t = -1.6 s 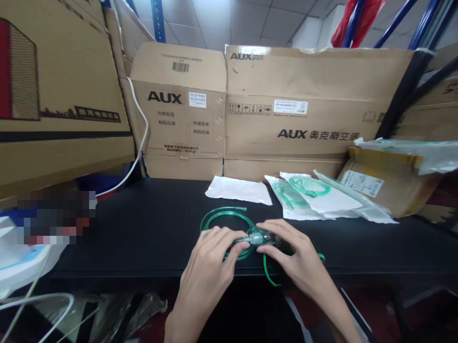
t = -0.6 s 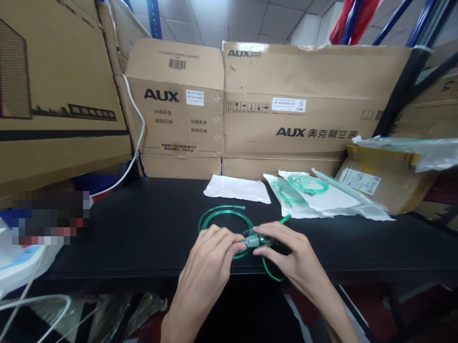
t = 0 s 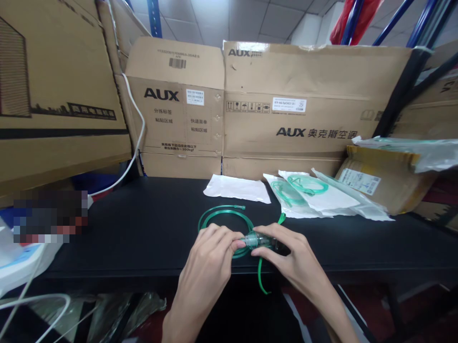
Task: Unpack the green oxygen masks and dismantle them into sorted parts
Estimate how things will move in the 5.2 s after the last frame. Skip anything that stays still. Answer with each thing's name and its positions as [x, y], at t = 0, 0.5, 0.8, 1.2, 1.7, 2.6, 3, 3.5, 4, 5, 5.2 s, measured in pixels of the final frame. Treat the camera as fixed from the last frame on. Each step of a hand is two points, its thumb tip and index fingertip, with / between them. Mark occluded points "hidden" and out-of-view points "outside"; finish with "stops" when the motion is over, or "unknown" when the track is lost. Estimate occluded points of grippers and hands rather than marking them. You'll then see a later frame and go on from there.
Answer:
left hand: [237, 239]/[244, 246] [238, 239]/[243, 240] [236, 236]/[244, 242] [236, 239]/[246, 243] [240, 240]/[247, 243] [238, 242]/[245, 252] [237, 242]/[245, 253] [243, 243]/[248, 244] [239, 238]/[245, 243] [244, 242]/[248, 243] [244, 245]/[249, 244]
right hand: [253, 251]/[252, 235] [253, 247]/[255, 235] [253, 249]/[255, 237] [252, 250]/[255, 238] [256, 247]/[256, 234] [255, 254]/[258, 245] [254, 255]/[258, 247] [255, 248]/[256, 235] [256, 246]/[257, 240] [258, 246]/[256, 233] [258, 247]/[257, 232]

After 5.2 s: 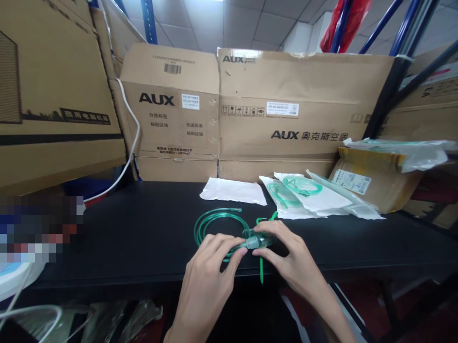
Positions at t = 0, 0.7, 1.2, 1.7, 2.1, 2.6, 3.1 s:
green oxygen mask with tubing and strap: [245, 237] [242, 239] [236, 223] [246, 227] [241, 229] [234, 235] [235, 237]
left hand: [241, 248]/[246, 247] [234, 245]/[241, 255] [239, 236]/[238, 238] [231, 206]/[242, 204] [242, 198]/[245, 200] [206, 213]/[203, 215] [223, 202]/[219, 215]
right hand: [255, 249]/[253, 235] [249, 256]/[249, 240] [269, 226]/[266, 234] [252, 227]/[253, 235] [252, 229]/[254, 236] [257, 224]/[258, 213] [248, 291]/[258, 325]

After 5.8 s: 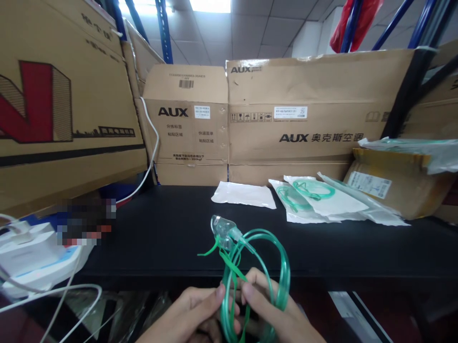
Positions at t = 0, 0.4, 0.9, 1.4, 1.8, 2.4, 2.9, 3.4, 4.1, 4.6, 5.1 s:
green oxygen mask with tubing and strap: [249, 269] [272, 255] [297, 246] [295, 249] [295, 250] [294, 258] [289, 263] [286, 267] [276, 259] [265, 245] [250, 217]
white and clear mask pouch: [243, 194] [243, 194] [240, 192] [240, 201] [244, 203] [243, 211] [243, 208] [252, 206] [249, 213] [242, 214] [257, 229]
right hand: [247, 281]/[247, 301] [276, 244]/[274, 250] [296, 240]/[299, 244] [295, 239]/[295, 244] [295, 238]/[296, 245] [292, 245]/[294, 264] [281, 249]/[288, 270] [272, 254]/[280, 270] [276, 235]/[263, 238] [283, 242]/[281, 225] [267, 235]/[269, 222]

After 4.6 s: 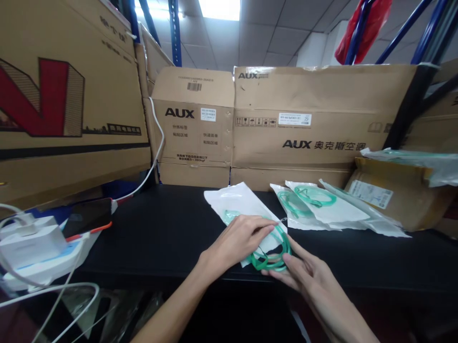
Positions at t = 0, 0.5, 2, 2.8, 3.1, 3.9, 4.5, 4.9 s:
green oxygen mask with tubing and strap: [266, 250] [252, 220] [269, 216] [375, 198] stops
white and clear mask pouch: [245, 217] [259, 233] [267, 219] [375, 199] stops
white and clear mask pouch: [293, 209] [293, 209] [293, 209] [293, 209] [298, 209] [250, 224] [236, 226] [256, 242]
coiled green oxygen tubing: [294, 203] [294, 203] [294, 203] [294, 203] [301, 206] [247, 217] [229, 222] [245, 233]
clear green oxygen mask: hidden hidden hidden hidden hidden hidden [259, 227] [280, 251]
left hand: [273, 227]/[282, 227] [290, 244]/[307, 244] [256, 215]/[253, 222] [353, 203]/[346, 197] [297, 202]/[292, 197] [241, 219]/[233, 234] [223, 212]/[222, 206] [243, 220]/[244, 213]
right hand: [285, 248]/[282, 230] [269, 239]/[270, 226] [290, 251]/[283, 227] [315, 252]/[303, 240] [303, 248]/[291, 243] [291, 247]/[282, 240] [286, 236]/[278, 233] [275, 252]/[267, 235]

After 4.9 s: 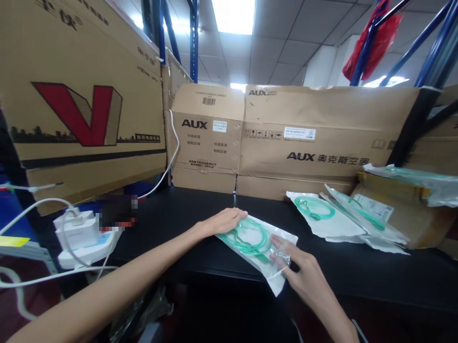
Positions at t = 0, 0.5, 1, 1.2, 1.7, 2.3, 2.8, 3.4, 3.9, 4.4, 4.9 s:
white and clear mask pouch: [258, 246] [259, 242] [245, 206] [255, 205] stops
coiled green oxygen tubing: [249, 236] [267, 242] [298, 248] [289, 245] [269, 235] [251, 250] [251, 247] [249, 248] [207, 224] [210, 200] [207, 200]
clear green oxygen mask: [279, 255] [287, 251] [287, 229] [287, 229] [279, 227] [273, 254] [269, 264] [271, 268] [281, 258] [281, 258] [276, 259]
green elastic strap: hidden [267, 248] [294, 249] [289, 249] [274, 248] [253, 246] [238, 255] [252, 257] [259, 241] [260, 242] [258, 248]
left hand: [247, 224]/[248, 218] [244, 231]/[248, 221] [246, 210]/[247, 205] [258, 208]/[257, 203] [276, 239]/[276, 242] [247, 279]/[249, 262] [263, 277]/[255, 269] [256, 274]/[248, 280] [197, 234]/[204, 237] [206, 206]/[207, 199] [246, 239]/[250, 230]
right hand: [275, 256]/[268, 240] [297, 257]/[291, 259] [308, 271]/[304, 271] [298, 267]/[291, 264] [282, 258]/[270, 254] [268, 261]/[258, 250] [274, 275]/[261, 257] [280, 279]/[262, 265] [285, 269]/[275, 248] stops

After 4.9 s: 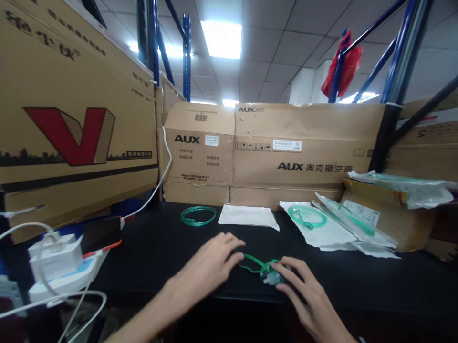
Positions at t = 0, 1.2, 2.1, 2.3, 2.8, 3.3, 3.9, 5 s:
clear green oxygen mask: [271, 274] [274, 281] [276, 273] [274, 273] [265, 262] [266, 266] [268, 273] [263, 269]
green elastic strap: [252, 263] [249, 263] [178, 247] [176, 245] [170, 245] stops
left hand: [240, 254]/[244, 244] [251, 273]/[261, 284] [171, 250]/[172, 251] [192, 245]/[192, 240] [265, 273]/[259, 243] [265, 268]/[271, 277] [260, 274]/[268, 275] [259, 275]/[262, 288]
right hand: [283, 282]/[271, 265] [280, 293]/[270, 267] [281, 282]/[276, 261] [279, 285]/[273, 262] [274, 271]/[268, 258] [274, 277]/[266, 261] [270, 280]/[263, 263] [272, 275]/[261, 258]

